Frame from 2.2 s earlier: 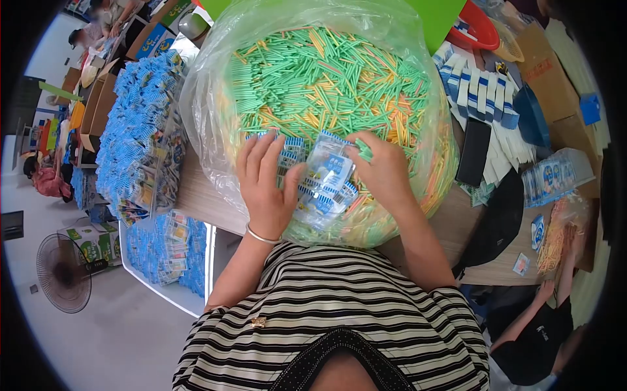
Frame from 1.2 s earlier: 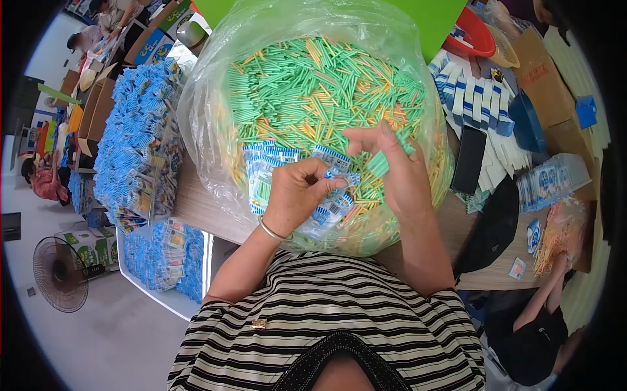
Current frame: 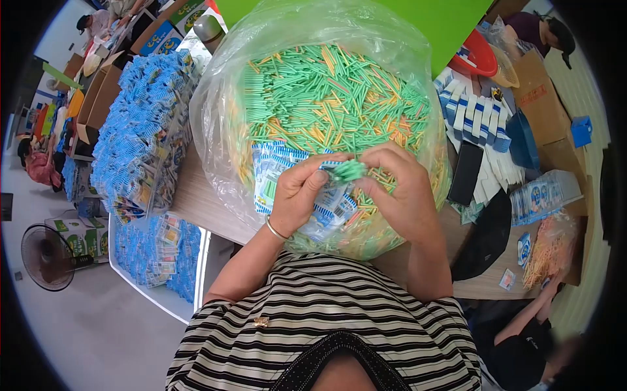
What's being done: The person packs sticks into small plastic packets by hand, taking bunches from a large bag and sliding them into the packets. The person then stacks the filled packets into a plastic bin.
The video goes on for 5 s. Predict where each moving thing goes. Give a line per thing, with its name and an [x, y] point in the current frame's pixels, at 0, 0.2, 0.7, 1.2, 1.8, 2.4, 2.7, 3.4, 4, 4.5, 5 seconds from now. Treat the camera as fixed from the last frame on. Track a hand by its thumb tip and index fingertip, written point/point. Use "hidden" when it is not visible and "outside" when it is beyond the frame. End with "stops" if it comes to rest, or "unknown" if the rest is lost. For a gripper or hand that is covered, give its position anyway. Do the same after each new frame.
blue and clear plastic packet: [335, 178] [333, 181] [332, 177] [284, 176] [288, 174] [280, 174] stops
bunch of green sticks: [349, 171] [338, 166] [332, 180] hidden hidden hidden hidden hidden hidden hidden hidden
bunch of green and yellow sticks: hidden hidden hidden hidden hidden [359, 128] [368, 134] [382, 138] [362, 159] [390, 164] [419, 170]
left hand: [327, 172]/[343, 159] [324, 173]/[336, 162] [324, 184]/[323, 164] [280, 182]/[271, 168] [285, 172]/[268, 150] [323, 121]/[355, 118] [330, 124]/[361, 124] [347, 141]/[336, 119] [303, 97]/[309, 97] [560, 141]/[556, 127] [340, 189]/[335, 182]
right hand: [359, 186]/[361, 152] [356, 183]/[357, 162] [359, 169]/[356, 164] [343, 125]/[344, 108] [334, 104]/[339, 102] [361, 114]/[349, 116] [361, 125]/[356, 122] [363, 133]/[362, 128] [349, 154]/[345, 148] [398, 172]/[377, 180] [406, 164]/[390, 169]

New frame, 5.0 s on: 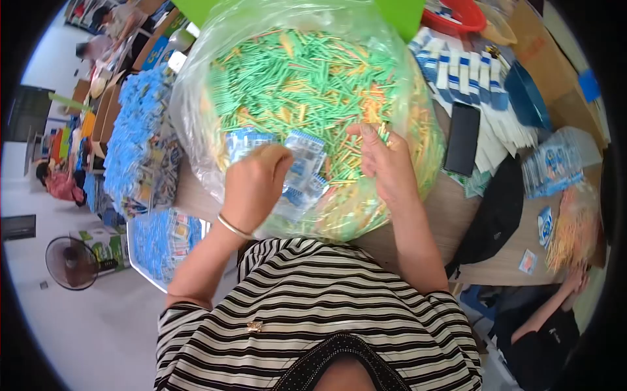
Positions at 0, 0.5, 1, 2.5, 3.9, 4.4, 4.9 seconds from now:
blue and clear plastic packet: [304, 160] [303, 152] [307, 170] [294, 157] [248, 161] stops
bunch of green and yellow sticks: [383, 134] [330, 139] [334, 160] [293, 152] hidden hidden hidden
bunch of green and yellow sticks: hidden hidden hidden hidden [299, 100] [322, 103] [328, 115]
left hand: [294, 164]/[289, 158] [298, 176]/[285, 169] [306, 173]/[292, 173] [279, 150]/[288, 140] [259, 127]/[248, 100] [279, 108]/[320, 105] [288, 113]/[315, 104]
right hand: [364, 128]/[351, 137] [317, 150]/[325, 140] [326, 158]/[326, 147] [310, 150]/[308, 137] [296, 112]/[290, 113] [298, 100]/[303, 108] [306, 101]/[306, 94]

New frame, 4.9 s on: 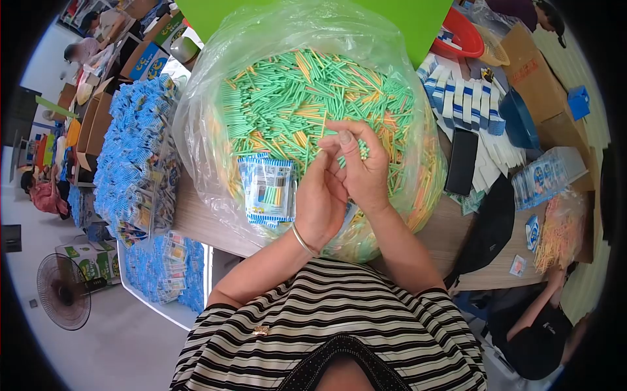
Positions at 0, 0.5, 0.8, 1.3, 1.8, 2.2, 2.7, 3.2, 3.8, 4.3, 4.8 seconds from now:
blue and clear plastic packet: [339, 206] [339, 206] [348, 203] [346, 197] [354, 187] [355, 178] [341, 179] [278, 187] [277, 186] hidden hidden
bunch of green and yellow sticks: [359, 150] [370, 160] [377, 166] [387, 175] [390, 172] [379, 163] [347, 178] hidden hidden hidden hidden
bunch of mostly green sticks: hidden hidden hidden hidden hidden hidden hidden hidden hidden [348, 139] [379, 147]
left hand: [318, 146]/[343, 137] [345, 199]/[341, 187] [341, 182]/[336, 176] [347, 184]/[345, 183] [357, 191]/[337, 195] [354, 184]/[352, 178] [337, 182]/[346, 163] [271, 185]/[264, 171] [274, 184]/[256, 162] [289, 182]/[276, 156] [314, 194]/[316, 173]
right hand: [339, 135]/[336, 126] [390, 128]/[371, 126] [375, 145]/[365, 147] [361, 183]/[360, 172] [409, 128]/[369, 132] [373, 145]/[344, 148] [364, 186]/[362, 165] [334, 152]/[333, 130] [336, 134]/[341, 128] [339, 152]/[330, 155] [353, 151]/[347, 157]

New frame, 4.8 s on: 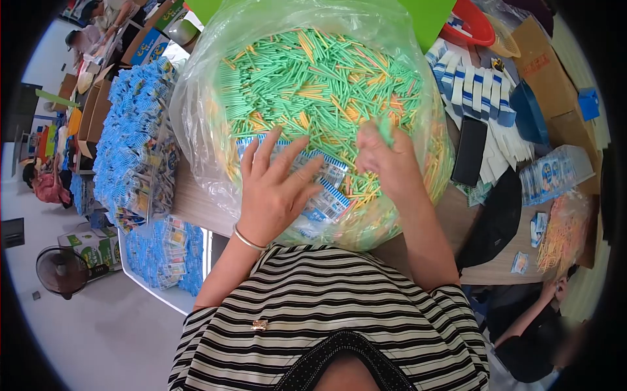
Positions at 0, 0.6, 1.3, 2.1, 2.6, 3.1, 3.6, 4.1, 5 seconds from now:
blue and clear plastic packet: [326, 203] [331, 201] [329, 197] [336, 187] [329, 179] [324, 182] [319, 189] [262, 168] [261, 167]
bunch of mostly green sticks: [384, 130] [386, 151] [368, 184] [361, 169] [342, 171] [327, 180] [320, 190] hidden hidden
left hand: [314, 178]/[317, 156] [321, 197]/[311, 184] [327, 200]/[316, 201] [333, 192]/[328, 187] [316, 179]/[321, 166] [304, 179]/[300, 154] [311, 189]/[302, 170] [259, 173]/[240, 156] [263, 170]/[233, 145]
right hand: [356, 134]/[350, 140] [366, 137]/[353, 154] [346, 183]/[344, 182] [352, 145]/[317, 149] [331, 190]/[330, 149] [351, 176]/[343, 165] [348, 186]/[340, 176] [340, 133]/[344, 119] [353, 103]/[352, 109]

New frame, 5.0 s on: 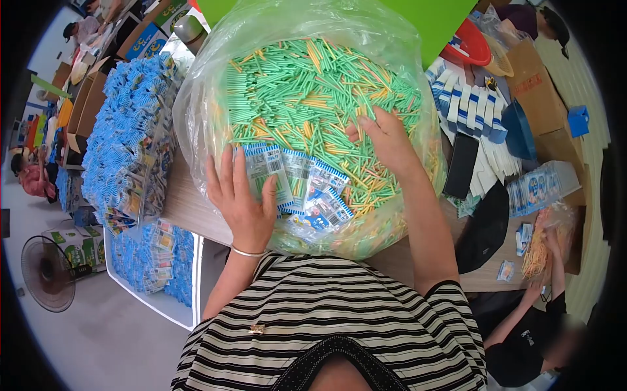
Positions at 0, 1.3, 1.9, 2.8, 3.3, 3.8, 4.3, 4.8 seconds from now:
blue and clear plastic packet: [328, 210] [328, 210] [328, 210] [328, 211] [332, 206] [337, 198] [341, 195] [342, 192]
bunch of mostly green sticks: [365, 117] [359, 160] [358, 159] [348, 199] [361, 200] [372, 176] [373, 176] [391, 189]
left hand: [267, 177]/[241, 150] [341, 149]/[344, 132] [359, 160]/[357, 156] [322, 198]/[318, 184] [335, 199]/[325, 195] [344, 201]/[328, 202] [344, 201]/[331, 196] [347, 195]/[337, 191]
right hand: [359, 116]/[356, 121] [339, 156]/[343, 144] [345, 164]/[353, 140] [350, 202]/[349, 195] [367, 191]/[354, 183] [383, 139]/[334, 146] [390, 132]/[340, 150] [385, 162]/[344, 146]

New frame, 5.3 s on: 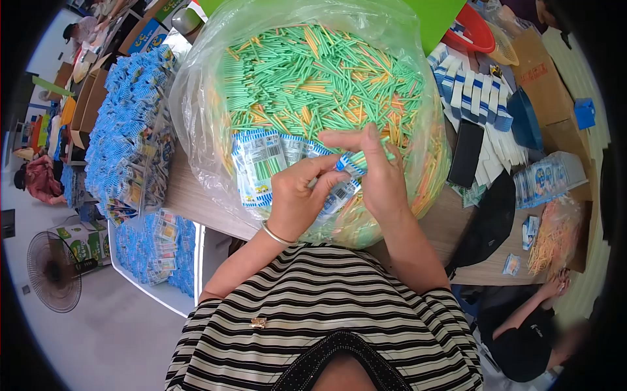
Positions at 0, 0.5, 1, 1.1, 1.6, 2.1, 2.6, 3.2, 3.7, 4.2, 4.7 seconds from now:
blue and clear plastic packet: [346, 169] [330, 170] [304, 185] [295, 183] [251, 184] [267, 166] [266, 172] [253, 177] hidden hidden hidden
stack of filled blue packets: hidden hidden hidden hidden [243, 157] [251, 159] [253, 164] [253, 167] [252, 183] [238, 173] [175, 220]
bunch of mostly green sticks: [368, 156] [359, 166] [319, 177] hidden hidden hidden hidden hidden hidden hidden hidden
left hand: [344, 175]/[338, 165] [329, 169]/[335, 157] [308, 178]/[310, 165] [301, 179]/[301, 168] [262, 186]/[256, 176] [267, 176]/[230, 147] [272, 182]/[246, 153] [260, 180]/[247, 160] [262, 201]/[243, 176] [258, 188]/[200, 148] [194, 215]/[153, 202]
right hand: [377, 130]/[328, 136] [334, 153]/[328, 139] [348, 180]/[340, 164] [345, 188]/[335, 172] [350, 290]/[341, 251] [298, 147]/[303, 138] [293, 155]/[298, 150] [284, 145]/[286, 137] [271, 175]/[269, 154] [260, 187]/[239, 138] [202, 214]/[165, 186]

